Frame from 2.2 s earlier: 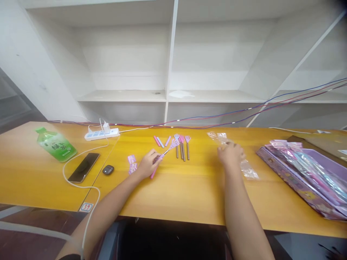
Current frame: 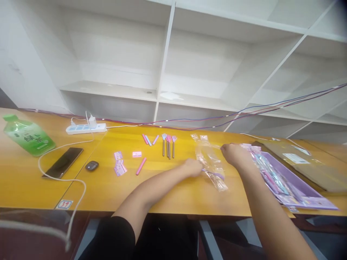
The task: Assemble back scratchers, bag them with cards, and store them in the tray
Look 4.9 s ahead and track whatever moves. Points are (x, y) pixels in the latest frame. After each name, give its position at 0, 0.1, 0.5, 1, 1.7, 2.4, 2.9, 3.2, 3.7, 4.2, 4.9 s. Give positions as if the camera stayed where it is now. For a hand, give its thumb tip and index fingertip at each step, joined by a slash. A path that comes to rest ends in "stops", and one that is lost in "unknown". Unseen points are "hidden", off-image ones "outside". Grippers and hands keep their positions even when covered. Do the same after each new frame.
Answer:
purple back scratcher: (208, 172) (208, 172) (209, 157) (155, 149) (163, 146) (158, 151) (160, 152) (160, 152) (159, 154) (159, 154) (153, 148)
clear plastic bag: (213, 147) (235, 141) (246, 123) (167, 132) (151, 148) (136, 144) (136, 144) (136, 143) (135, 143) (140, 145) (129, 141)
left hand: (201, 170)/(205, 169) (200, 171)/(202, 171) (200, 158)/(204, 156) (159, 157)/(160, 160) (156, 151)/(157, 155) (151, 147)/(146, 142) (143, 141)/(146, 142) (144, 140)/(148, 143) (143, 140)/(148, 142) (151, 145)/(155, 148) (138, 137)/(142, 140)
right hand: (226, 148)/(224, 152) (246, 141)/(242, 142) (245, 133)/(254, 125) (161, 142)/(162, 137) (167, 142)/(164, 145) (157, 150)/(156, 157) (159, 150)/(163, 158) (158, 151)/(163, 159) (158, 153)/(162, 161) (156, 154)/(157, 160) (161, 151)/(161, 154)

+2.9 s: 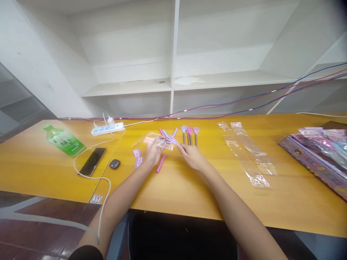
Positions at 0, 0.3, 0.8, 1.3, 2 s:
purple back scratcher: (179, 147) (180, 148) (179, 149) (179, 150) (171, 143)
clear plastic bag: (152, 140) (152, 140) (151, 139) (156, 141) (145, 138)
left hand: (159, 136)/(162, 137) (160, 135)/(165, 138) (159, 135)/(165, 137) (169, 141)/(173, 143) (154, 133)/(158, 135)

